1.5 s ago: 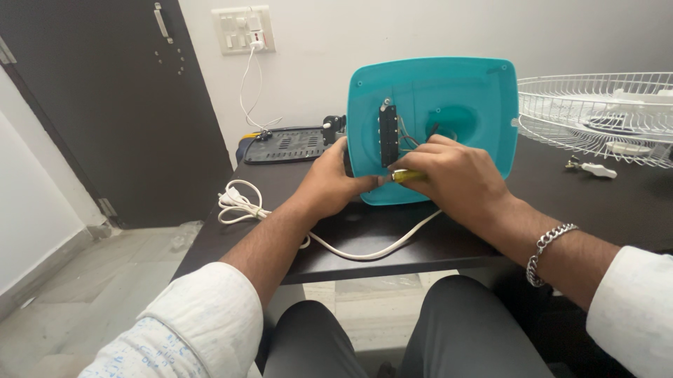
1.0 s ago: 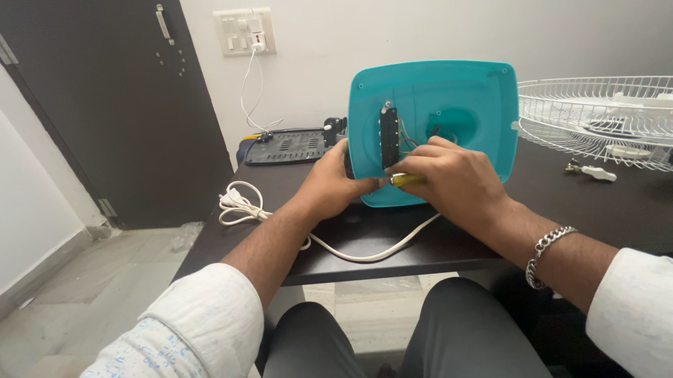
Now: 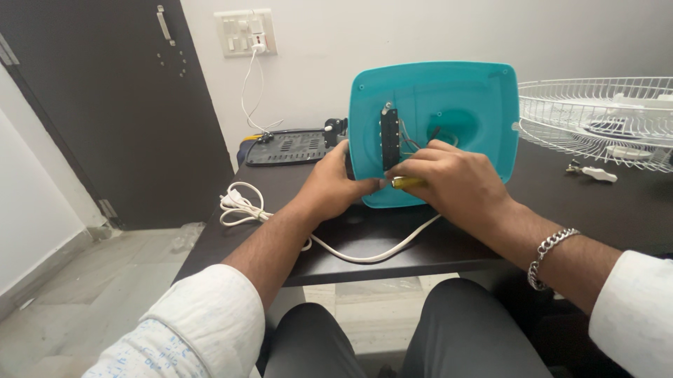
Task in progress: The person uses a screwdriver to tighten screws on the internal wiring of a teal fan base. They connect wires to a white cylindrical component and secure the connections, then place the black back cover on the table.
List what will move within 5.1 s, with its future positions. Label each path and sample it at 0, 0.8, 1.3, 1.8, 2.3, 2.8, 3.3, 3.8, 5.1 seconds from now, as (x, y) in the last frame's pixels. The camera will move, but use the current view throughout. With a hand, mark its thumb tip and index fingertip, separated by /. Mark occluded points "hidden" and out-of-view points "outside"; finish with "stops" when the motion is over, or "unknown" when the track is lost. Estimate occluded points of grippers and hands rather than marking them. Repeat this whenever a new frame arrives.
left hand: (383, 184)/(367, 147) (383, 184)/(366, 148) (380, 185)/(368, 148) (384, 186)/(367, 146) (380, 185)/(367, 147) (377, 184)/(366, 148) (377, 180)/(368, 145) (377, 181)/(371, 144) (368, 175)/(360, 142)

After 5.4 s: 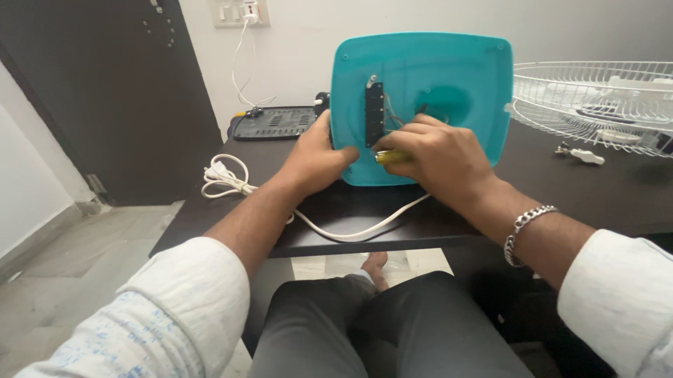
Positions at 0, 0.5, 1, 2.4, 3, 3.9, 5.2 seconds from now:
yellow-handled screwdriver: (392, 156) (470, 116) (442, 159) (408, 180) (406, 174) hidden (382, 160)
left hand: (352, 151)/(347, 119) (363, 149)/(342, 110) (369, 156)/(353, 112) (370, 162)/(351, 114) (373, 163)/(302, 78) (366, 163)/(366, 145) (330, 126)/(330, 101)
right hand: (382, 166)/(380, 147) (443, 98)/(440, 100) (409, 148)/(417, 139) (390, 175)/(383, 167) (390, 178)/(383, 165) (374, 185)/(360, 166) (379, 172)/(357, 169)

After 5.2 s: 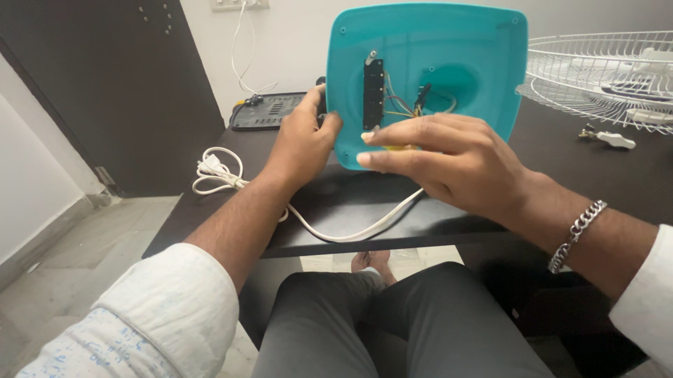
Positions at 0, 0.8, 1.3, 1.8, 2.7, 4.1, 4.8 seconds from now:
yellow-handled screwdriver: (395, 148) (394, 148) (391, 145) (381, 155) (393, 149) hidden hidden
right hand: (392, 161)/(368, 159) (389, 173)/(364, 166) (378, 174)/(365, 172) (380, 160)/(357, 176) (386, 177)/(377, 170) (404, 150)/(378, 149) (403, 145)/(389, 142)

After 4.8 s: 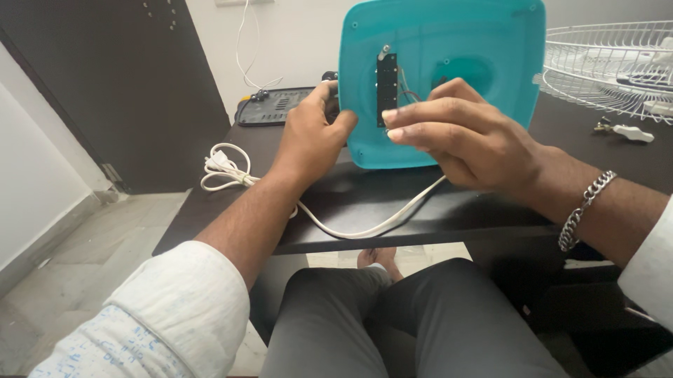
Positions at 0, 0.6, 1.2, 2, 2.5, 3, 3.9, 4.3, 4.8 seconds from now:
yellow-handled screwdriver: hidden hidden hidden hidden hidden (398, 135) (398, 145) (398, 149) (411, 133)
left hand: (349, 112)/(348, 87) (346, 113)/(346, 89) (346, 113)/(346, 88) (344, 113)/(350, 94) (347, 115)/(354, 90) (348, 113)/(355, 87) (351, 111)/(346, 72) (351, 110)/(356, 74) (347, 113)/(349, 76)
right hand: (410, 140)/(396, 137) (414, 141)/(389, 141) (412, 149)/(383, 145) (403, 158)/(384, 161) (405, 162)/(380, 155) (393, 172)/(382, 161) (403, 168)/(391, 162) (399, 166)/(385, 171) (416, 148)/(394, 131)

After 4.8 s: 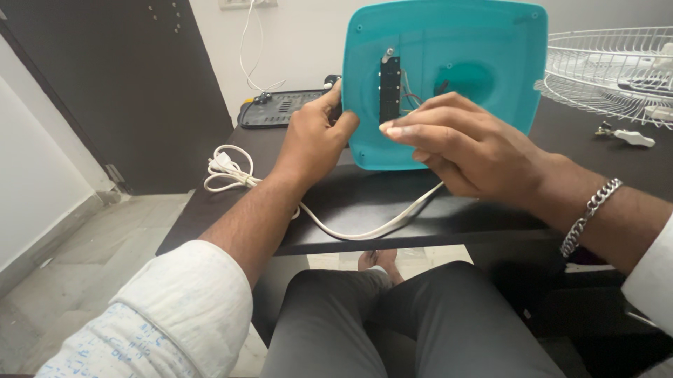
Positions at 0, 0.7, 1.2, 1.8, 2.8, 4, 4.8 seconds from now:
yellow-handled screwdriver: (415, 136) (436, 112) (597, 12) (568, 45) hidden (579, 47) (546, 113)
left hand: (351, 116)/(354, 79) (351, 114)/(355, 82) (299, 92)/(298, 92) (274, 143)/(278, 130) (289, 127)/(296, 124) (350, 13)/outside (496, 88)/(488, 46)
right hand: (419, 151)/(398, 134) (431, 127)/(442, 94) (529, 18)/(571, 10) (525, 37)/(537, 48) (562, 21)/(532, 42) (542, 39)/(547, 40) (513, 83)/(489, 86)

